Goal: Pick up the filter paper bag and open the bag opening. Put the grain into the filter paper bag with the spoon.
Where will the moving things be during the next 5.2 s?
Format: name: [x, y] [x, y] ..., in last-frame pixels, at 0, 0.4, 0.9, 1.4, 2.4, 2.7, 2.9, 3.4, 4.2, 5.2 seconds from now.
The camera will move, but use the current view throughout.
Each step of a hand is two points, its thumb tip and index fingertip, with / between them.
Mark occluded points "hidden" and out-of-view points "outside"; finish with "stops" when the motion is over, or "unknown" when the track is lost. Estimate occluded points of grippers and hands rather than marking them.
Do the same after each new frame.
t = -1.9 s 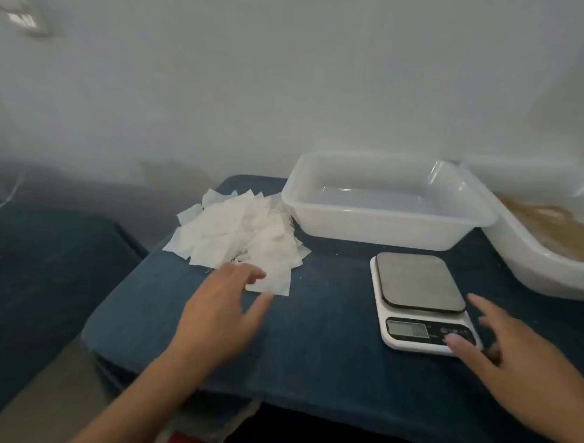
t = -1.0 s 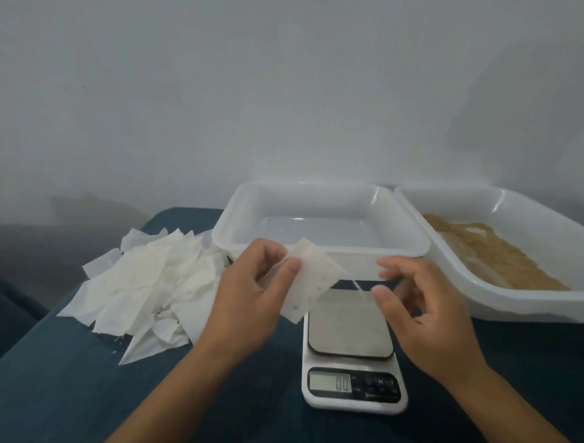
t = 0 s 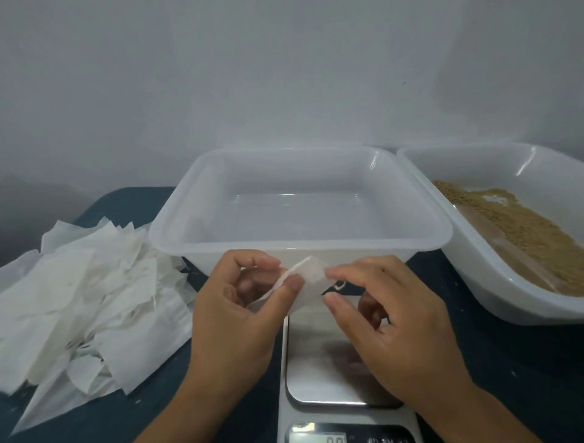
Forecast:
white filter paper bag: [297, 286] [303, 306] [329, 313] [331, 323] [470, 304] [473, 296] [466, 282] [469, 277] [457, 277] [452, 268]
clear plastic scoop: [500, 240] [500, 240] [500, 240] [500, 240] [500, 240] [500, 240] [500, 240] [485, 227] outside [525, 174]
left hand: [299, 280]/[277, 267] [322, 307]/[305, 267] [325, 315]/[321, 283] [348, 339]/[349, 293] [500, 343]/[527, 324] [501, 342]/[499, 311] [505, 323]/[489, 289] [525, 305]/[495, 270] [503, 305]/[479, 272] [490, 277]/[473, 254]
right hand: [335, 294]/[327, 271] [335, 312]/[346, 315] [355, 330]/[343, 294] [367, 319]/[356, 324] [510, 302]/[534, 347] [522, 294]/[578, 329] outside/[568, 209] [497, 240]/[531, 265] outside [568, 190]/[570, 217]

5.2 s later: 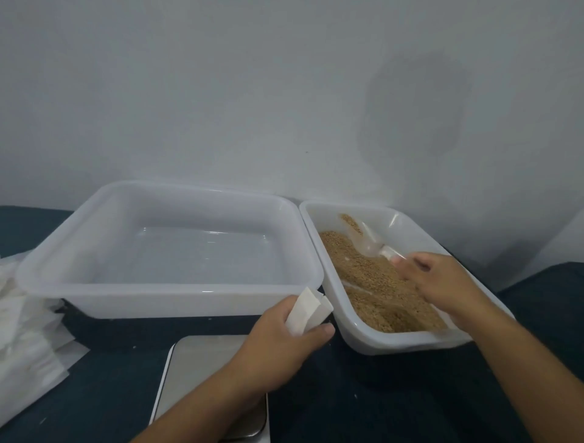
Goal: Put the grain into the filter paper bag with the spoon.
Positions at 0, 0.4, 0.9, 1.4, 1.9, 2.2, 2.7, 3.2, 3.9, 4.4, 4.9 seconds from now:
white filter paper bag: [308, 312] [311, 317] [312, 324] [317, 329] [308, 318] [309, 318] [307, 313] [308, 313] [315, 326] [308, 316] [310, 315]
clear plastic scoop: [369, 241] [394, 280] [391, 318] [386, 311] [436, 298] [394, 308] [387, 272] [393, 287] [387, 303] [436, 296] [376, 303]
left hand: [332, 320]/[323, 302] [335, 329]/[325, 306] [331, 337]/[319, 320] [336, 343]/[324, 325] [331, 330]/[324, 308] [333, 330]/[327, 314] [329, 326]/[322, 312] [332, 326]/[321, 306] [337, 339]/[325, 324] [331, 329]/[326, 315] [332, 324]/[326, 302]
right hand: [392, 255]/[394, 274] [464, 291]/[443, 293] [460, 314]/[441, 302] [455, 293]/[423, 280] [465, 291]/[481, 296] [412, 306]/[435, 313] [423, 280]/[424, 295] [460, 302]/[441, 294] [451, 291]/[437, 284] [477, 292]/[481, 288] [394, 303]/[416, 315]

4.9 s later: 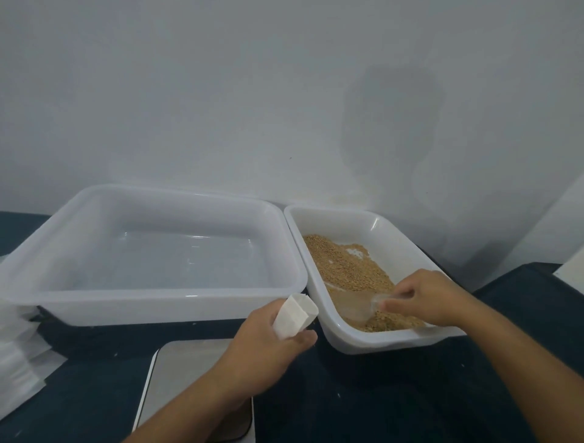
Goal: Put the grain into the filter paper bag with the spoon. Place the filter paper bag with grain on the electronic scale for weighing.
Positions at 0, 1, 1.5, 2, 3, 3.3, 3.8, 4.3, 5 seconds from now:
white filter paper bag: [294, 317] [287, 309] [294, 320] [282, 308] [199, 362] [193, 368] [188, 369] [188, 369] [193, 369]
clear plastic scoop: [358, 304] [357, 300] [361, 300] [360, 258] [227, 246] [198, 274] [299, 237] [270, 242] [195, 266]
left hand: [316, 325]/[309, 304] [305, 321]/[297, 306] [309, 330]/[301, 319] [301, 320]/[306, 312] [181, 354]/[187, 352] [174, 360]/[172, 363] [86, 301]/[94, 314] [129, 321]/[131, 334] [181, 345]/[177, 350]
right hand: [374, 304]/[395, 314] [425, 309]/[405, 302] [422, 286]/[414, 281] [409, 321]/[397, 302] [220, 342]/[246, 342] [212, 348]/[242, 347] [281, 287]/[293, 305] [260, 302]/[273, 318] [209, 349]/[242, 339]

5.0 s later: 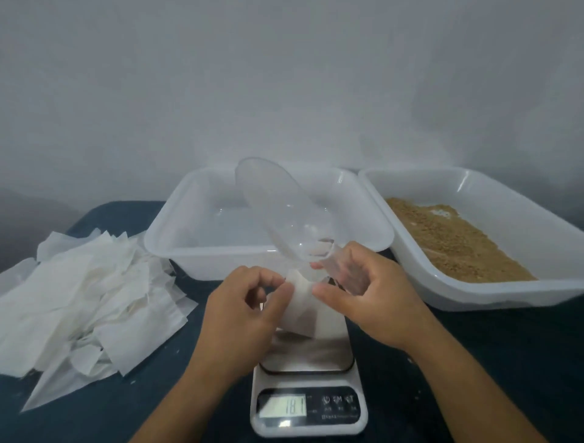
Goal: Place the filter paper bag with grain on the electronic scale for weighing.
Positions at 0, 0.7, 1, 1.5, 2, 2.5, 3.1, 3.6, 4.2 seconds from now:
white filter paper bag: [300, 305] [348, 289] [365, 267] [368, 262] [360, 258] [357, 267] [356, 271] [359, 273] [318, 269]
clear plastic scoop: [292, 216] [286, 198] [374, 173] [438, 238] [406, 205] [454, 179] [442, 239] [433, 232] [369, 199]
left hand: [286, 287]/[284, 290] [366, 318]/[363, 302] [382, 292]/[371, 302] [382, 278]/[374, 282] [374, 272]/[368, 268] [360, 284]/[355, 287] [349, 282]/[348, 287] [350, 286]/[346, 292] [338, 289]/[336, 283]
right hand: [313, 287]/[340, 282] [353, 260]/[382, 252] [436, 219]/[425, 211] [455, 234]/[482, 244] [416, 204]/[428, 223] [496, 187]/[490, 201] [531, 207]/[485, 214] [526, 196]/[466, 201] [392, 285]/[408, 273]

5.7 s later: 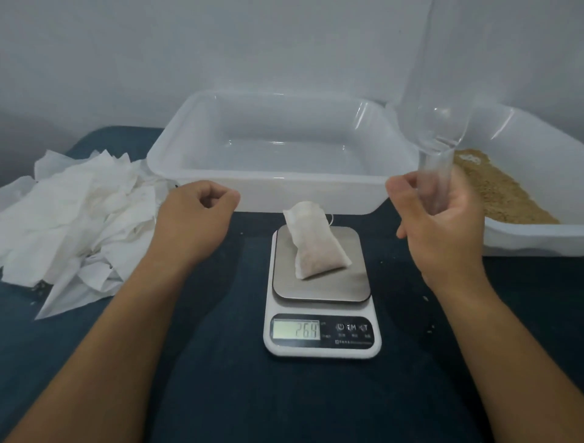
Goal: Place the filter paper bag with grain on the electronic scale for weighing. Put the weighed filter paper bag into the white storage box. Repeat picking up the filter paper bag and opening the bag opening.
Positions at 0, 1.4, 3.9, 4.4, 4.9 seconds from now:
white filter paper bag: [315, 242] [332, 176] [345, 133] stops
white filter paper bag: hidden hidden [178, 242] [247, 239] [301, 237]
clear plastic scoop: [440, 96] [466, 93] hidden hidden [493, 166]
left hand: [232, 190]/[233, 203] [352, 145]/[366, 127] unknown
right hand: [396, 169]/[407, 181] [426, 171]/[432, 190] unknown

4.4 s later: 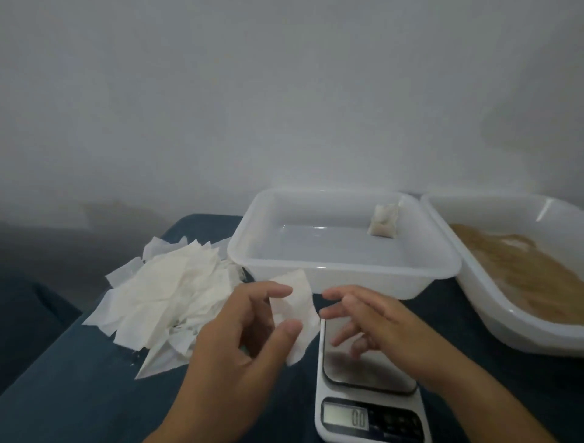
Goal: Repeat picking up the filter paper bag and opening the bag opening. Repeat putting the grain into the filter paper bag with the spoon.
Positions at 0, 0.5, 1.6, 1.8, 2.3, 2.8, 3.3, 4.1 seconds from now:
white filter paper bag: [296, 315] [345, 315] [333, 344] [340, 357] [403, 307] [423, 314] [433, 297] [439, 306]
clear plastic scoop: hidden [517, 274] [517, 274] [517, 274] [517, 274] [517, 274] [490, 269] [503, 247]
left hand: [294, 328]/[289, 299] [372, 282]/[361, 249] [381, 331]/[381, 301] [408, 343]/[423, 337] [453, 324]/[457, 317] [459, 326]/[461, 317] [464, 302]/[459, 290] [456, 296]/[452, 285]
right hand: [343, 292]/[323, 295] [401, 292]/[396, 291] [386, 319]/[388, 318] [403, 319]/[412, 319] [444, 294]/[435, 302] [460, 284]/[449, 294] [500, 291]/[525, 310] [536, 258]/[544, 249]

